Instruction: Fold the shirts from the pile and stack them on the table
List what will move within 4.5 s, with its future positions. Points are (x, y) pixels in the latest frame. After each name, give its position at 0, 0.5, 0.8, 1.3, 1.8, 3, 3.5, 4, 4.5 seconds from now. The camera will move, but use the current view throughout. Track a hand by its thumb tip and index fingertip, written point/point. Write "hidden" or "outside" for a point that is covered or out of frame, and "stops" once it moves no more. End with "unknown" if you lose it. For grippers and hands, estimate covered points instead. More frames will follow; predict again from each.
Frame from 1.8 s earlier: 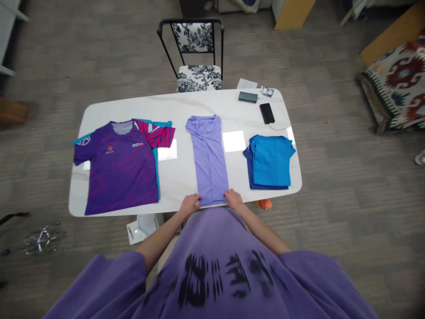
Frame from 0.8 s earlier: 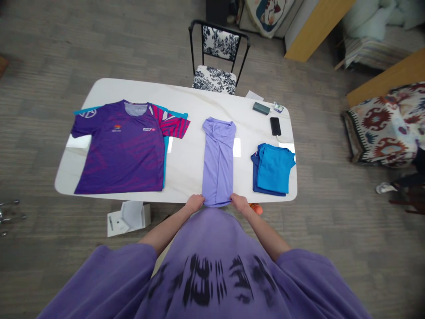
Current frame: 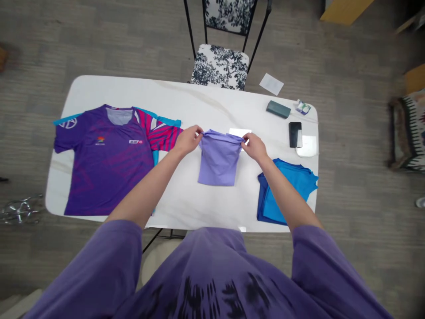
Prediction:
lavender T-shirt: (219, 159) (220, 154) (220, 155) (220, 157) (221, 178) (300, 196) (296, 198) (288, 192) (288, 192)
left hand: (202, 137)/(202, 133) (222, 149)/(219, 137) (220, 146)/(217, 135) (211, 138)/(210, 134) (209, 165)/(208, 164) (309, 206)/(311, 187) (286, 216)/(283, 195) (142, 217)/(141, 214) (124, 218)/(126, 217)
right hand: (243, 144)/(243, 140) (224, 148)/(228, 139) (227, 146)/(230, 138) (238, 141)/(239, 137) (245, 169)/(244, 167) (318, 198)/(322, 187) (305, 205)/(312, 193) (228, 229)/(230, 225) (162, 164)/(166, 163)

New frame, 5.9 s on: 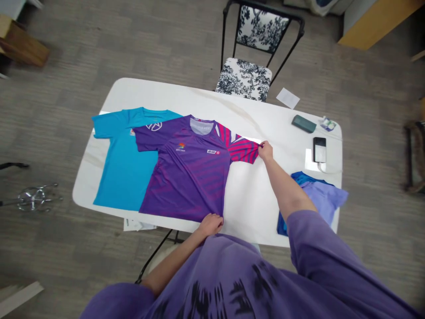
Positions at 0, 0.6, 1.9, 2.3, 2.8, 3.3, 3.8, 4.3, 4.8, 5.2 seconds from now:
purple jersey with pink-striped sleeve: (191, 170) (238, 176) (234, 179) (234, 180) (233, 181) (237, 180) (236, 180) (228, 182) (236, 185) (234, 182)
left hand: (221, 226)/(222, 227) (284, 233)/(283, 231) (216, 192)/(210, 177) (214, 143)/(206, 134) (193, 143)/(188, 136) (181, 142)/(179, 141) (177, 141)/(176, 139) (187, 131)/(185, 132) unknown
right hand: (260, 148)/(260, 145) (310, 158)/(313, 153) (251, 197)/(264, 186) (273, 154)/(284, 154) (250, 184)/(257, 179) (184, 217)/(189, 216) (184, 225)/(184, 223) (196, 248)/(195, 246) (242, 239)/(243, 236) (235, 230)/(236, 227)

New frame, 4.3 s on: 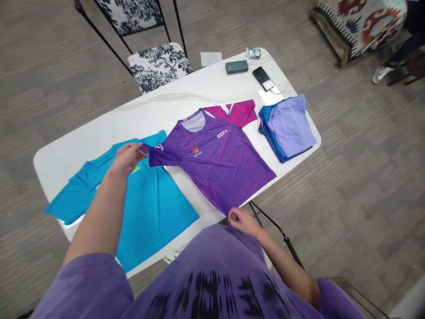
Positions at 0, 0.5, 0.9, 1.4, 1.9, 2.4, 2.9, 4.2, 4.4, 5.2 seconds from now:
purple jersey with pink-striped sleeve: (219, 160) (234, 155) (238, 152) (248, 150) (250, 148) (242, 148) (229, 153) (236, 163) (238, 168) (227, 146)
right hand: (232, 221)/(229, 221) (260, 187)/(259, 185) (251, 187)/(250, 184) (285, 168)/(285, 167) (286, 170)/(285, 170) (277, 186)/(275, 187) (258, 187)/(255, 181) (278, 191)/(272, 191) (278, 196)/(274, 196) (239, 123)/(236, 120)

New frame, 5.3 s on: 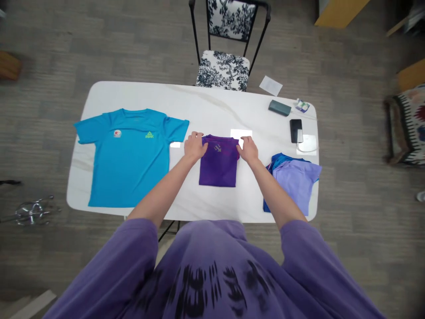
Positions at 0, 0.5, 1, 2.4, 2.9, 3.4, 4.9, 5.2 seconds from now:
purple jersey with pink-striped sleeve: (219, 161) (221, 156) (220, 159) (314, 229) (309, 193) (301, 194) (290, 184) (290, 184)
turquoise T-shirt with chest logos: (130, 159) (130, 159) (130, 159) (130, 159) (130, 159) (130, 159) (136, 162) (158, 166)
left hand: (207, 145)/(205, 138) (221, 153)/(218, 144) (210, 142)/(206, 138) (308, 218)/(302, 212) (286, 210)/(284, 195) unknown
right hand: (238, 147)/(239, 141) (225, 155)/(228, 146) (235, 145)/(239, 143) (356, 240)/(354, 237) (315, 189)/(320, 178) (299, 187)/(302, 177) (168, 137)/(169, 137) (197, 140)/(196, 139)

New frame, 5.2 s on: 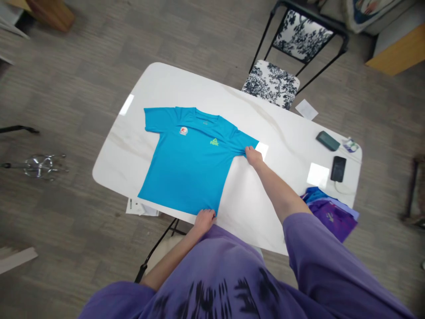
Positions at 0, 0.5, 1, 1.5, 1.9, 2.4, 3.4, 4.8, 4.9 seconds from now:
turquoise T-shirt with chest logos: (191, 162) (241, 179) (245, 181) (245, 181) (245, 181) (245, 181) (245, 181) (256, 181) (256, 181)
left hand: (215, 218)/(215, 217) (281, 242)/(279, 241) (268, 219)/(266, 219) (236, 155)/(236, 147) (245, 157)/(246, 139) (250, 154)/(248, 136) (238, 144)/(235, 132) (278, 138)/(274, 138) (277, 148)/(273, 144)
right hand: (249, 153)/(246, 151) (311, 181)/(305, 177) (281, 210)/(280, 202) (247, 191)/(257, 181) (260, 166)/(276, 152) (263, 163)/(276, 150) (247, 178)/(255, 173) (252, 236)/(251, 233) (256, 235)/(258, 230)

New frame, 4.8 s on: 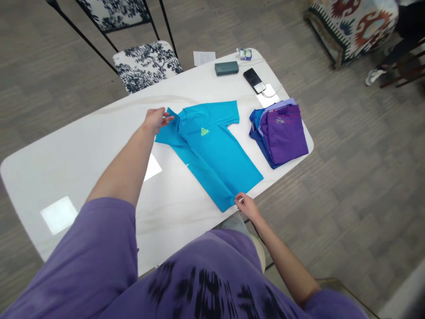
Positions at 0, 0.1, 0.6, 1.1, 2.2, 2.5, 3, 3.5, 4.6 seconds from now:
turquoise T-shirt with chest logos: (214, 154) (214, 154) (215, 156) (213, 157) (207, 157) (203, 160) (208, 162) stops
left hand: (171, 111)/(171, 114) (182, 119)/(178, 119) (208, 143)/(201, 130) (238, 113)/(239, 108) (201, 109)/(199, 106) (189, 133)/(186, 126) (213, 151)/(205, 136) (230, 209)/(231, 205) (229, 225)/(231, 224)
right hand: (236, 200)/(235, 199) (239, 196)/(239, 190) (225, 196)/(225, 183) (267, 166)/(266, 164) (253, 187)/(252, 187) (235, 194)/(234, 189) (226, 190)/(228, 176) (251, 193)/(244, 188) (255, 201)/(252, 201)

